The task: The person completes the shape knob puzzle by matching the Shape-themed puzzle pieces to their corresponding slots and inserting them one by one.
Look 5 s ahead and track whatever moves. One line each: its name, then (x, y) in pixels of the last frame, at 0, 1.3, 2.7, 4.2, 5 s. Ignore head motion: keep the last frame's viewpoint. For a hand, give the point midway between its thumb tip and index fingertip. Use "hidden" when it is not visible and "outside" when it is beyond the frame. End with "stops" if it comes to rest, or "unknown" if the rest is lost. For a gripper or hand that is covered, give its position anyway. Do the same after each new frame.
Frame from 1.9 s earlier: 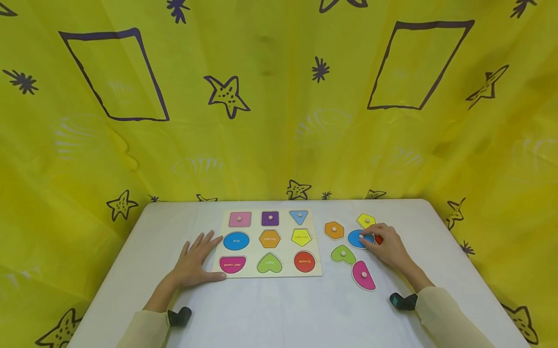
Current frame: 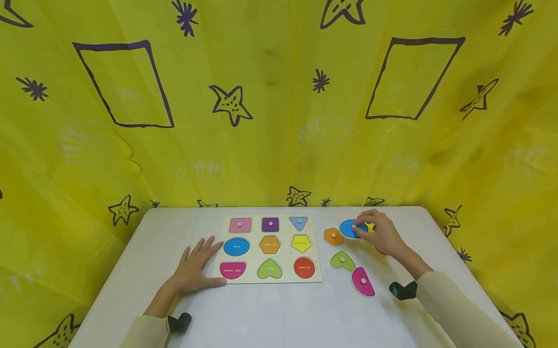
blue oval puzzle piece: (353, 229) (303, 217) (237, 244) stops
right hand: (359, 230) (307, 218) (241, 243) stops

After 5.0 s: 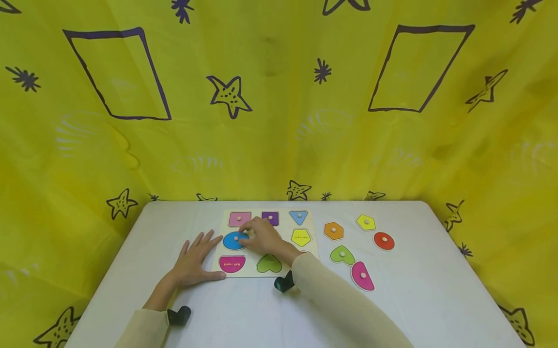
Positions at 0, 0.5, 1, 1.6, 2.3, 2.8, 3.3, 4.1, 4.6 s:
magenta semicircle puzzle piece: (362, 276) (362, 276) (362, 276) (362, 276) (362, 276) (361, 276) (362, 276) (357, 255) (338, 242)
right hand: (242, 239) (272, 231) (324, 232) (364, 259) (364, 272) (366, 277) (367, 278) (363, 256) (342, 242)

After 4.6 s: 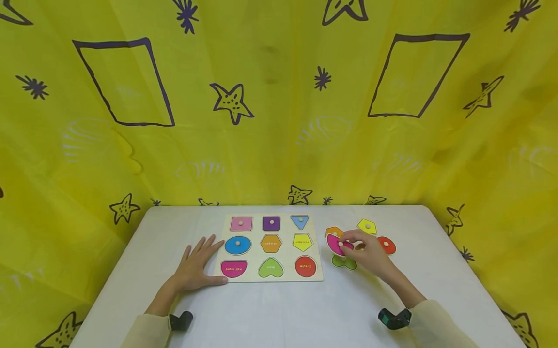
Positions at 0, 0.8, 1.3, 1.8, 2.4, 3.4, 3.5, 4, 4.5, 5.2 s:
magenta semicircle puzzle piece: (339, 246) (288, 240) (259, 248) (241, 259) (235, 266) stops
right hand: (343, 246) (292, 242) (261, 248) (242, 258) (237, 266) (236, 268) (236, 268) (239, 267) (261, 255) (306, 237)

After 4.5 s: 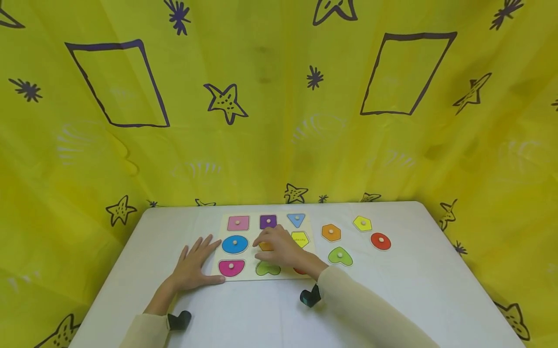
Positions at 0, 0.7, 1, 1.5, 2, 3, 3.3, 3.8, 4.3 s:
right hand: (258, 254) (303, 235) (321, 229) (333, 228) stops

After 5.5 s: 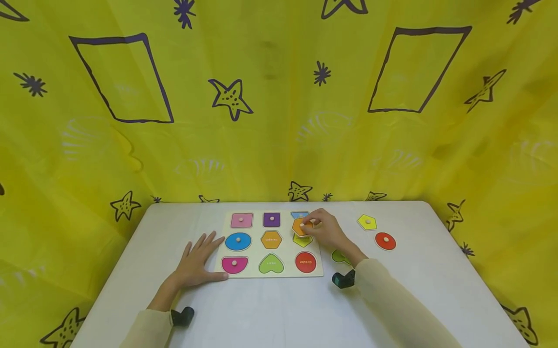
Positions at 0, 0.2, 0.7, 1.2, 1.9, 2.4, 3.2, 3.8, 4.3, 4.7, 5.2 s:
orange hexagon puzzle piece: (303, 227) (295, 227) (284, 230) (276, 236) (272, 238) stops
right hand: (306, 228) (298, 228) (287, 230) (279, 235) (275, 239) (274, 240) (275, 240) (279, 241) (296, 234) (318, 229) (349, 217)

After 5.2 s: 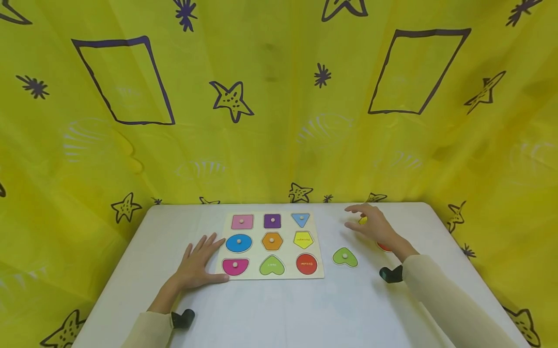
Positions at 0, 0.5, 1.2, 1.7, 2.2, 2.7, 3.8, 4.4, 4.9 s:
yellow pentagon puzzle piece: (364, 221) (364, 221) (364, 221) (367, 223) (367, 223) (367, 223) (353, 217) (335, 217) (319, 221)
right hand: (350, 218) (361, 215) (368, 218) (371, 222) (373, 225) (374, 225) (359, 217) (339, 217) (323, 223)

